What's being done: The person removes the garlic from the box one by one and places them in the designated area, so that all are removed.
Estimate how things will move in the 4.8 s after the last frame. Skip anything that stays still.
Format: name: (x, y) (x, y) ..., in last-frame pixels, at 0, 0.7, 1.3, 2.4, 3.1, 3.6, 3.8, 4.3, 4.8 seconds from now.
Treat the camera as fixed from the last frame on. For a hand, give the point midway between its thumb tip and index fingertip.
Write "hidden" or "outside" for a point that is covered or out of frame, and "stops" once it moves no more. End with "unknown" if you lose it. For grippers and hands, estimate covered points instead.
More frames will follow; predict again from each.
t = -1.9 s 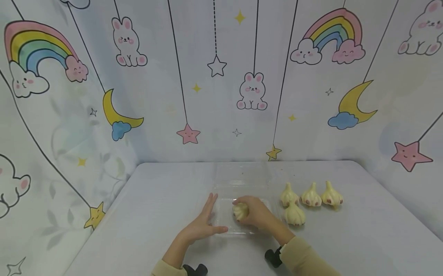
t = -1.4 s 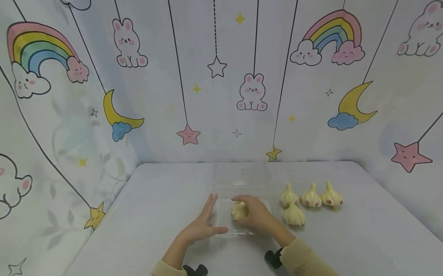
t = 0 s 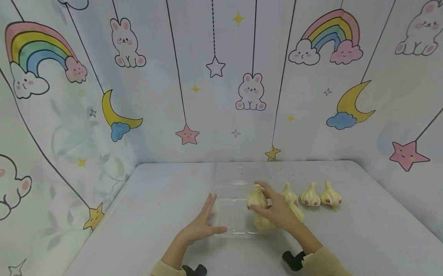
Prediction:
garlic bulb: (257, 199) (277, 196) (297, 197) (314, 200) (313, 209) stops
right hand: (254, 195) (275, 191) (295, 191) (315, 200) (314, 209) (313, 207) (312, 208) (314, 202) (310, 197)

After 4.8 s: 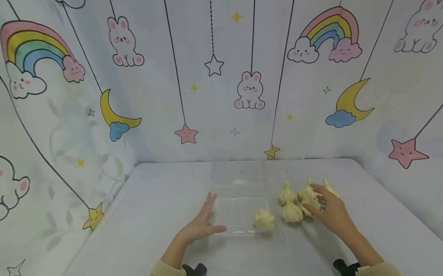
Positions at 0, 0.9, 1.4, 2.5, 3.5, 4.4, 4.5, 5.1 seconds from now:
garlic bulb: (264, 219) (264, 219) (264, 219) (261, 217) (255, 216) (259, 211) (261, 209) (276, 204)
right hand: (309, 195) (285, 202) (274, 206) (254, 214) (248, 213) (254, 206) (255, 205) (272, 200)

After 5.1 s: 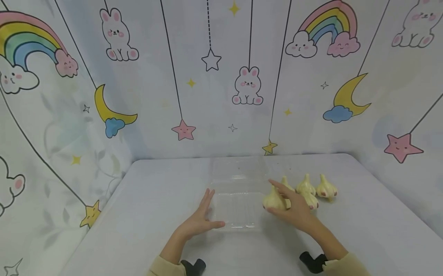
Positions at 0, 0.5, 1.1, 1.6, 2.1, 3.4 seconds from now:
garlic bulb: (274, 200) (287, 196) (304, 196) (318, 195) (328, 193) (328, 202)
right hand: (270, 196) (285, 192) (302, 191) (317, 190) (328, 188) (327, 199)

